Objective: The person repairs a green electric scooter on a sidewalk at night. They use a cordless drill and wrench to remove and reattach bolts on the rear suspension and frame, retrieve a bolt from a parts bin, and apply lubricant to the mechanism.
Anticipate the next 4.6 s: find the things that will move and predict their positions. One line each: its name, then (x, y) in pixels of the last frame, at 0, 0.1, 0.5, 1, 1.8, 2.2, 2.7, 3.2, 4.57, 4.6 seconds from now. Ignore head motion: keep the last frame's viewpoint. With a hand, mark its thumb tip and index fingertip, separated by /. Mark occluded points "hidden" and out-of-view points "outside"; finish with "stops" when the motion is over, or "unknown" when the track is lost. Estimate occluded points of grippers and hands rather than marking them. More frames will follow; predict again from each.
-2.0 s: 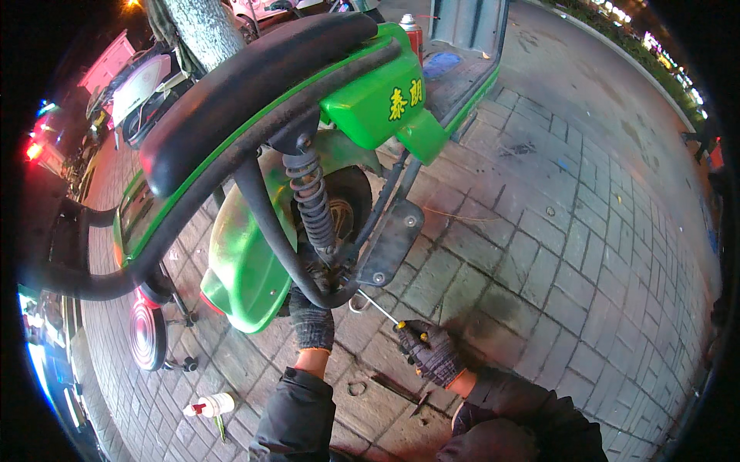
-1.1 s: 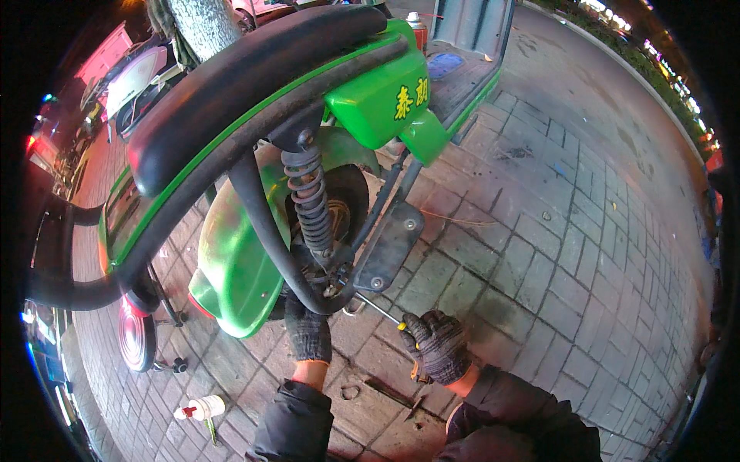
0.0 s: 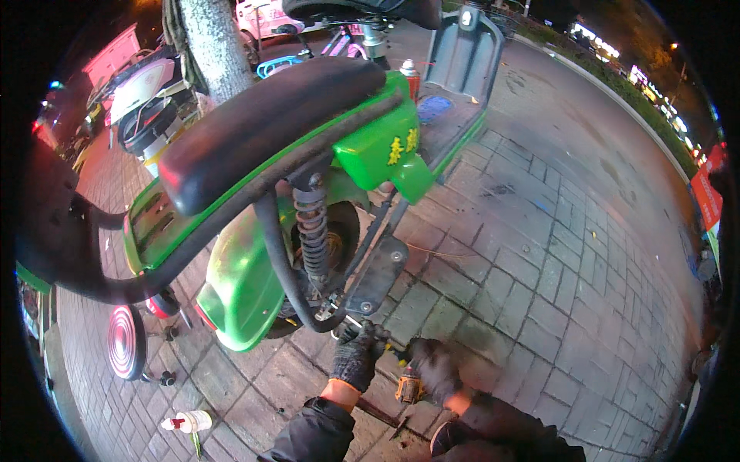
left hand: (366, 323)/(371, 324) (367, 324)/(371, 324) (369, 319)/(371, 318) (366, 317)/(369, 317) (364, 315)/(368, 312) (364, 314)/(367, 313) (360, 310)/(352, 302) (337, 310)/(334, 298) (350, 305)/(337, 291) (350, 305)/(336, 290)
right hand: (410, 355)/(415, 347) (408, 353)/(411, 349) (401, 346)/(408, 345) (407, 342)/(408, 334) (411, 348)/(419, 336) (411, 329)/(395, 343) (410, 355)/(420, 338) (411, 326)/(398, 340) (418, 340)/(414, 351) (425, 330)/(417, 347)

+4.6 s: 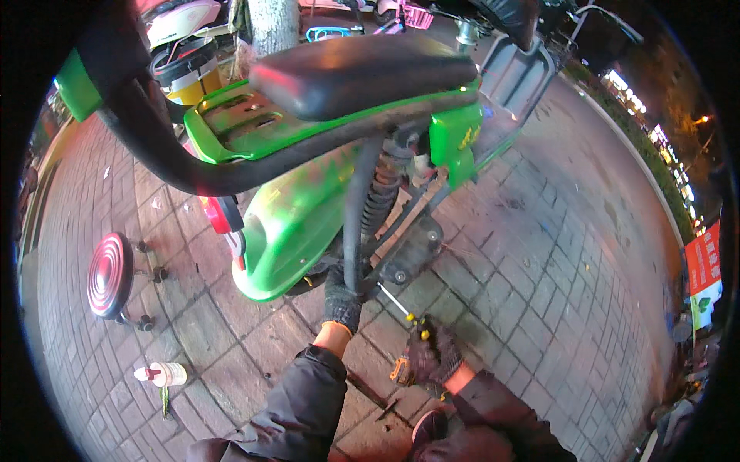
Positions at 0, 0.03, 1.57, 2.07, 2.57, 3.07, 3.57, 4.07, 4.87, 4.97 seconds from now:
yellow and black screwdriver: (408, 315) (406, 317) (402, 319) (406, 311) (411, 309) (420, 311) (430, 306) (420, 311) (397, 310) (400, 310)
left hand: (373, 275)/(361, 258) (373, 275)/(361, 258) (369, 272)/(356, 265) (402, 303)/(403, 295) (408, 303)/(408, 298) (427, 312)/(423, 310) (438, 310)/(432, 304) (426, 317)/(426, 313) (408, 310)/(402, 308) (410, 309)/(404, 305)
right hand: (431, 321)/(422, 332) (438, 313)/(425, 329) (425, 329)/(422, 329) (429, 333)/(438, 322) (436, 322)/(431, 326) (440, 339)/(440, 323) (452, 313)/(437, 331) (449, 319)/(427, 321) (427, 338)/(445, 316) (412, 337)/(425, 320)

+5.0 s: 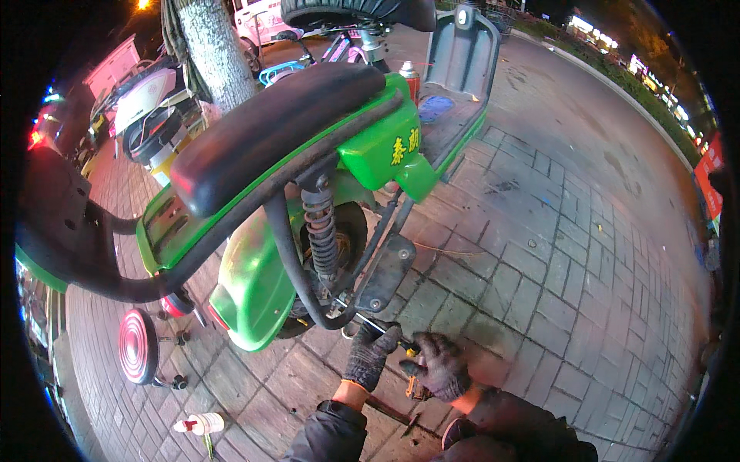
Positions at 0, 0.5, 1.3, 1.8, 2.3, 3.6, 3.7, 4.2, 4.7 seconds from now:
yellow and black screwdriver: (391, 333) (394, 329) (383, 334) (360, 320) (364, 319) hidden hidden (344, 393) (303, 392)
orange cordless drill: (417, 388) (417, 388) (417, 388) (417, 388) (417, 388) (392, 411) (376, 422) outside outside
dark T-handle socket wrench: (392, 413) (392, 413) (392, 413) (392, 413) (392, 413) hidden hidden hidden (181, 434)
left hand: (399, 331)/(395, 327) (400, 336)/(396, 323) (403, 338)/(396, 330) (426, 352)/(421, 317) (423, 359)/(414, 327) (388, 399)/(402, 398) (372, 408)/(392, 407) outside (174, 449)/(203, 453)
right hand: (409, 356)/(420, 337) (407, 358)/(427, 331) (400, 345)/(408, 339) (397, 360)/(398, 337) (410, 362)/(414, 341) (411, 439)/(402, 406) (404, 446)/(388, 416) (344, 409)/(344, 403) (307, 406)/(313, 390)

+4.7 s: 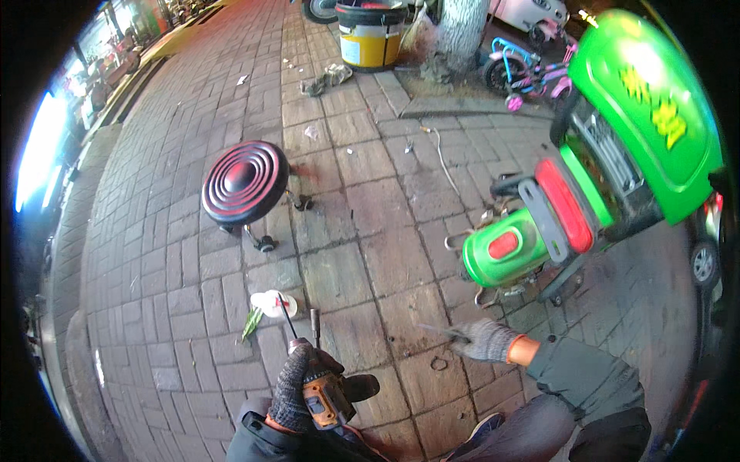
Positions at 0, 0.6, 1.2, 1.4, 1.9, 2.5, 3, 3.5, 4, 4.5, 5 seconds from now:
yellow and black screwdriver: (449, 333) (411, 300) (365, 259) (348, 244) hidden hidden (80, 156) (59, 159) (57, 183) (56, 204) (57, 223)
orange cordless drill: (330, 396) (248, 351) (207, 411) outside hidden hidden hidden (28, 264) (51, 242) stops
dark T-handle socket wrench: (316, 328) (238, 301) (195, 365) (154, 424) hidden hidden hidden hidden hidden hidden (56, 238)
white bottle with red cap: (275, 304) (275, 304) (300, 296) (341, 263) (150, 332) (57, 364) (77, 171) (58, 176) (60, 194) stops
left hand: (298, 346)/(331, 360) (234, 326)/(249, 328) (192, 388)/(203, 391) (153, 461)/outside unknown
right hand: (451, 347)/(453, 335) (309, 309)/(304, 271) (306, 302)/(304, 291) (334, 264)/(352, 252) (158, 211)/(179, 198) (43, 266)/(54, 260) (74, 170)/(84, 162) (58, 168)/(62, 166) (60, 188)/(64, 184) (56, 187)/(58, 187) (55, 221)/(57, 222)

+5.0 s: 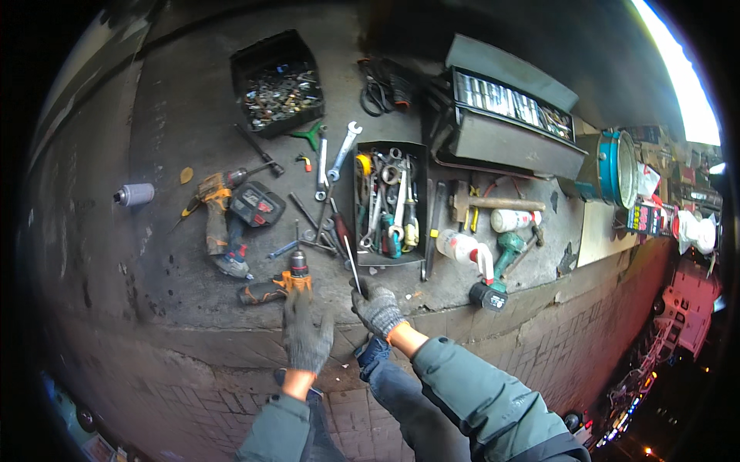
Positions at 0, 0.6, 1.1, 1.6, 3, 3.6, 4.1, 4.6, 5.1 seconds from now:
yellow and black screwdriver: (356, 280) (334, 241) (334, 241) (334, 241) hidden hidden hidden hidden hidden
small brass valve stem with orange cap: (304, 162) (308, 160) (288, 228) (264, 360) outside outside outside outside outside
left hand: (325, 315)/(301, 292) (266, 317)/(238, 300) (261, 314)/(237, 301) (266, 366)/(257, 351) outside outside outside outside outside
right hand: (358, 290)/(359, 276) (316, 163)/(317, 151) (298, 164)/(308, 151) (291, 345)/(297, 343) outside outside outside outside outside

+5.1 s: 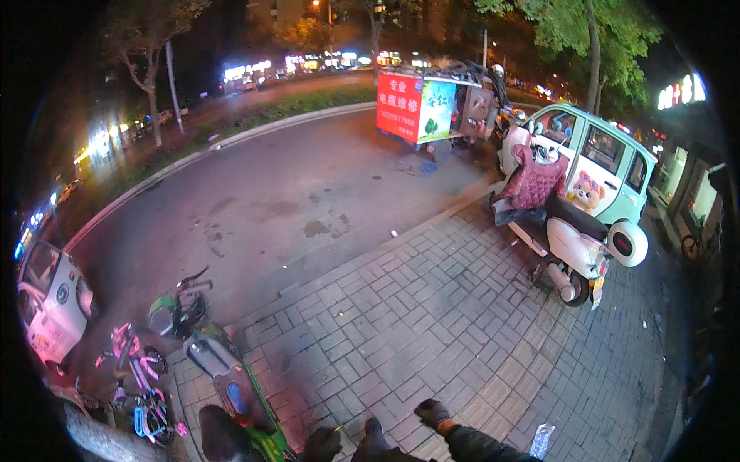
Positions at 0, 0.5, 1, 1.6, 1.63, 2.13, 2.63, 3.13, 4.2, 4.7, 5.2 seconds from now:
small brass valve stem with orange cap: (339, 429) hidden hidden hidden hidden (447, 139) hidden hidden (451, 92) hidden hidden
left hand: (335, 433)/(336, 434) (364, 269)/(362, 270) (379, 204)/(377, 208) (409, 153)/(408, 155) (409, 151)/(408, 154) (415, 144)/(414, 147) (428, 130)/(427, 132) (427, 118)/(426, 120) (450, 92)/(450, 91) (443, 110)/(442, 110) (433, 118)/(433, 122)
right hand: (415, 414)/(418, 413) (472, 350)/(473, 354) (450, 225)/(454, 228) (458, 195)/(459, 198) (456, 191)/(458, 194) (449, 137)/(449, 139) (461, 123)/(462, 124) (442, 73)/(442, 71) (452, 93)/(451, 92) (449, 90)/(450, 88) (434, 122)/(432, 126)

